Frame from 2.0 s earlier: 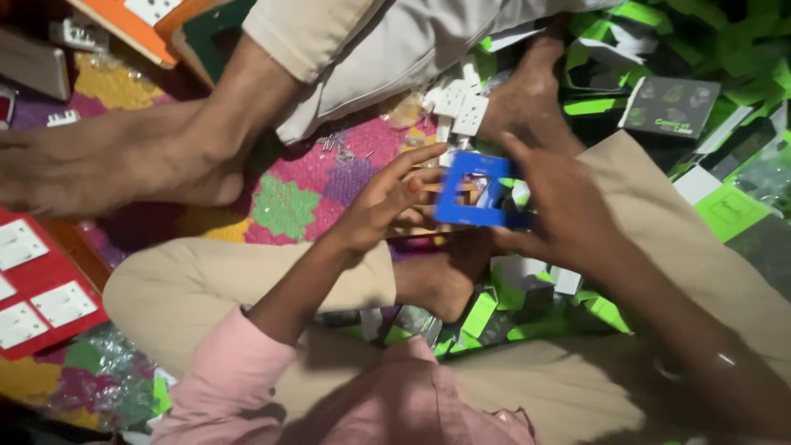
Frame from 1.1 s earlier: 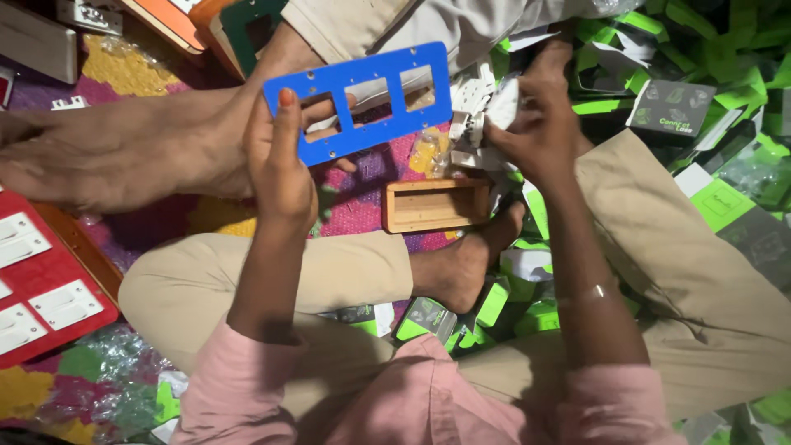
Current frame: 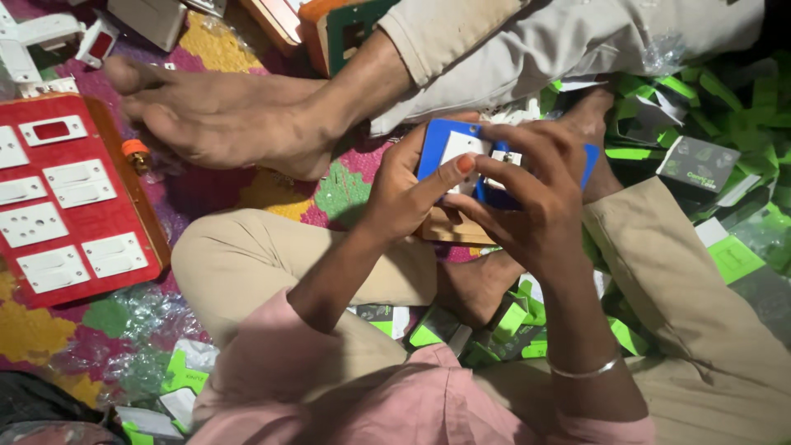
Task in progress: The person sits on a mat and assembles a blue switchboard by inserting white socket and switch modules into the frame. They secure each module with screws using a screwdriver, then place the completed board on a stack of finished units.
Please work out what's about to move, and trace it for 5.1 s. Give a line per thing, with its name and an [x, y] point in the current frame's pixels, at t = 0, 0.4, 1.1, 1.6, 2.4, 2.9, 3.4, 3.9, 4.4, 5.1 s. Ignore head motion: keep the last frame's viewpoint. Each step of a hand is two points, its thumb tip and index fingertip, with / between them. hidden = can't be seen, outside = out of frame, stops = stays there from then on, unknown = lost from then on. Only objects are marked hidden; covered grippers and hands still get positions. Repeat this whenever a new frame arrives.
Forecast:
blue switchboard plate: [501, 163] [495, 171] [363, 73] [408, 85] [443, 100] [429, 89] [407, 92] [440, 92] [380, 59] [386, 65]
white socket module: [461, 162] [464, 170] [301, 88] [353, 100] [404, 119] [399, 114] [403, 100] [404, 98] [333, 82] [338, 90]
left hand: [466, 161]/[471, 123] [467, 169]/[480, 129] [303, 78]/[295, 48] [359, 95]/[351, 48] [405, 123]/[404, 73] [401, 124]/[401, 76] [410, 112]/[413, 62] [409, 107]/[408, 58] [338, 87]/[331, 80] [341, 81]/[333, 38]
right hand: [451, 199]/[474, 155] [472, 210]/[500, 150] [435, 165]/[437, 157] [445, 158]/[447, 137] [421, 116]/[422, 98] [419, 117]/[419, 109] [431, 102]/[432, 88] [435, 86]/[462, 33] [504, 133]/[507, 129] [398, 153]/[408, 144]

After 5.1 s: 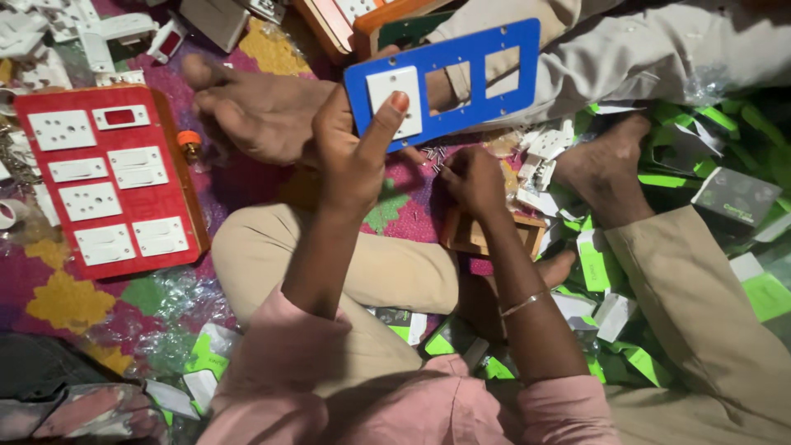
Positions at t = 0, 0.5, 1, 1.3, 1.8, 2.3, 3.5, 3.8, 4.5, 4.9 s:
blue switchboard plate: [444, 84] [456, 77] [460, 76] [460, 74] [456, 70] [466, 69] [529, 88] [551, 87] [450, 82] [428, 75]
white socket module: [394, 103] [404, 99] [411, 101] [410, 100] [411, 98] [415, 100] [477, 121] [494, 122] [455, 98] [412, 75]
small metal screw: hidden [483, 149] [431, 136] [434, 130] [421, 130] [424, 127] hidden hidden hidden hidden
left hand: [400, 95]/[396, 55] [408, 94]/[402, 49] [414, 101]/[406, 59] [416, 98]/[407, 53] [417, 99]/[409, 59] [419, 100]/[414, 60] [484, 185]/[457, 102] [474, 165]/[506, 140] [446, 131]/[436, 81] [407, 118]/[400, 82]
right hand: [434, 167]/[445, 160] [486, 171]/[493, 152] [440, 152]/[441, 132] [443, 148]/[442, 127] [427, 147]/[428, 129] [437, 149]/[436, 131] [559, 110]/[556, 101] [582, 101]/[572, 97] [509, 36]/[495, 44] [542, 115]/[538, 100]

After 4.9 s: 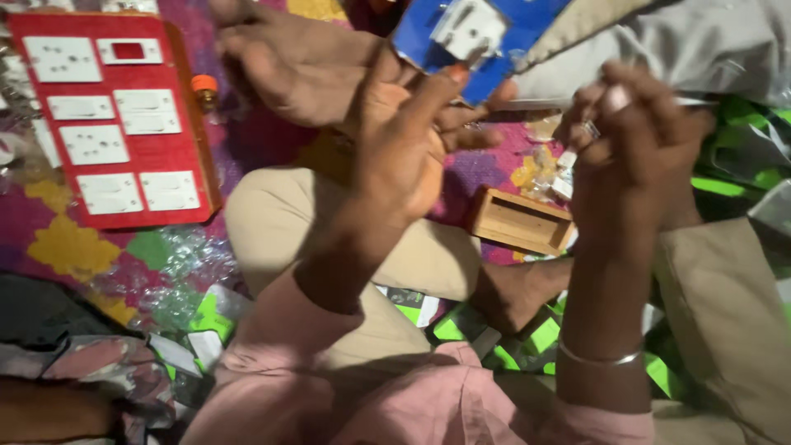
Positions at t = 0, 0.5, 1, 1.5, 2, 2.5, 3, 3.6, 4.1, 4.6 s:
blue switchboard plate: [488, 31] [647, 186] [652, 189] [658, 163] [600, 45] [454, 70] [450, 43] [492, 6] [481, 30] [469, 35]
white socket module: [470, 30] [645, 191] [647, 192] [646, 171] [569, 77] [511, 51] [452, 26] stops
left hand: [457, 82]/[452, 37] [608, 222]/[614, 163] [609, 218]/[619, 164] [607, 203]/[618, 148] [535, 118]/[535, 67] [430, 52]/[445, 42] [427, 49]/[419, 10] [444, 66]/[427, 10] [447, 72]/[429, 11] [446, 74]/[417, 5]
right hand: [613, 94]/[610, 76] [387, 149]/[384, 118] [602, 188]/[644, 170] [590, 164]/[628, 159] [426, 110]/[458, 91] [412, 157]/[409, 140] [408, 144]/[402, 120] [444, 134]/[447, 122] [464, 161]/[468, 140] [416, 151]/[419, 130]

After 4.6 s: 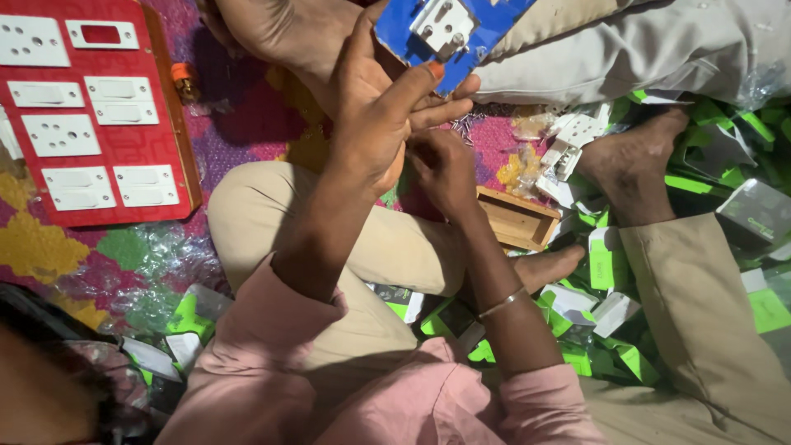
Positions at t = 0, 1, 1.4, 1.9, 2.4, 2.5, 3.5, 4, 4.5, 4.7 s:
blue switchboard plate: [460, 31] [477, 23] [512, 19] [533, 24] [531, 25] stops
white socket module: [442, 23] [452, 30] [469, 49] [487, 61] [484, 62] stops
left hand: [436, 69]/outside [444, 75]/[421, 8] [464, 86]/[442, 24] [474, 100]/[457, 46] [474, 99]/[455, 43] stops
right hand: [402, 146]/[405, 125] [401, 146]/[397, 119] [498, 115]/[510, 106] [500, 102]/[519, 87] [497, 100]/[512, 82] [498, 100]/[513, 83] [489, 114]/[521, 91] [484, 113]/[513, 88] [484, 111]/[508, 90] [482, 111]/[512, 78]

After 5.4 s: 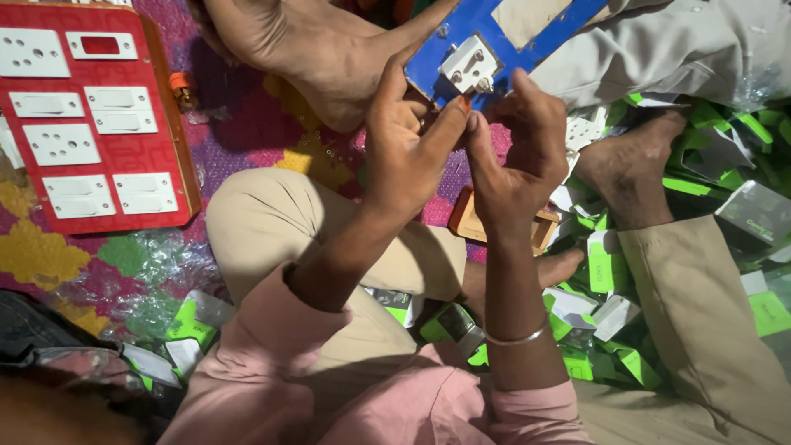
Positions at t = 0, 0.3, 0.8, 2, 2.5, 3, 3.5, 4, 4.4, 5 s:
blue switchboard plate: [512, 30] [511, 26] [505, 24] [411, 43] [539, 43] [551, 161] [463, 147] [463, 153] [472, 159] [472, 163]
white socket module: [470, 66] [468, 64] [465, 59] [410, 27] [467, 68] [505, 151] [449, 115] [461, 119] [472, 130] [472, 133]
small metal nut: [484, 85] [484, 84] [480, 78] [431, 34] [476, 92] hidden hidden hidden hidden hidden
small metal nut: hidden hidden hidden hidden hidden hidden hidden [537, 139] [508, 124] [492, 132]
left hand: [462, 100]/[444, 44] [463, 101]/[443, 42] [460, 97]/[437, 36] [407, 61]/outside [447, 95]/[450, 38] [477, 160]/[501, 124] [421, 67]/[456, 82] [447, 72]/[449, 108] [459, 87]/[472, 112] [460, 89]/[474, 123]
right hand: [474, 117]/[501, 91] [471, 120]/[503, 87] [457, 134]/[488, 88] [383, 162]/[391, 150] [405, 159]/[411, 147] [664, 95]/[668, 101] [531, 146]/[531, 146] [537, 145]/[546, 141] [510, 137]/[520, 122] [496, 140]/[507, 127]

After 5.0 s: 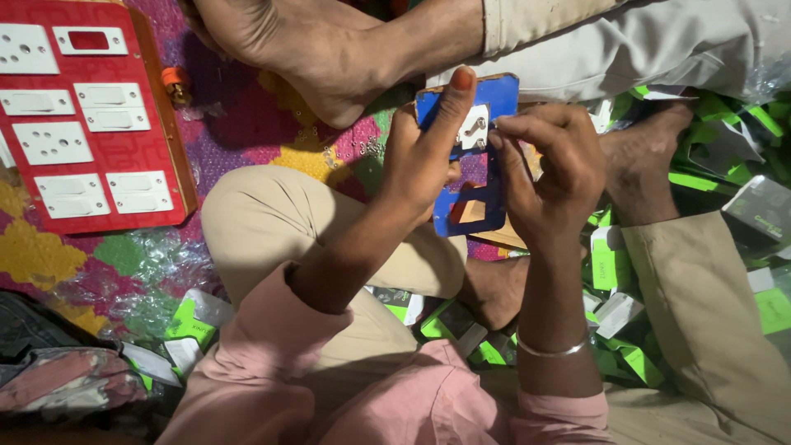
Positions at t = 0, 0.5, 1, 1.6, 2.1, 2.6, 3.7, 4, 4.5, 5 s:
blue switchboard plate: [472, 158] [470, 159] [468, 158] [466, 156] [460, 150] [461, 152] [542, 124] [535, 134] [503, 99] [482, 82]
white socket module: [472, 127] [470, 127] [467, 124] [465, 122] [460, 115] [460, 121] [478, 135] [471, 140] [431, 113] [415, 103]
small metal nut: [493, 126] [492, 127] [489, 121] [488, 120] [482, 111] [484, 118] hidden hidden hidden hidden
left hand: [458, 82]/[474, 117] [457, 81]/[469, 118] [450, 72]/[468, 100] [448, 73]/[468, 76] [439, 65]/[454, 87] [441, 70]/[460, 84] [480, 115]/[510, 65] [471, 134]/[512, 84] [384, 52]/[450, 51] [365, 46]/[427, 40]
right hand: [497, 135]/[508, 121] [494, 139]/[507, 120] [484, 150]/[501, 126] [477, 159]/[512, 114] [458, 161]/[484, 135] [450, 164]/[494, 117] [561, 161]/[553, 167] [626, 163]/[644, 123] [724, 155]/[705, 162] [588, 129]/[603, 121]

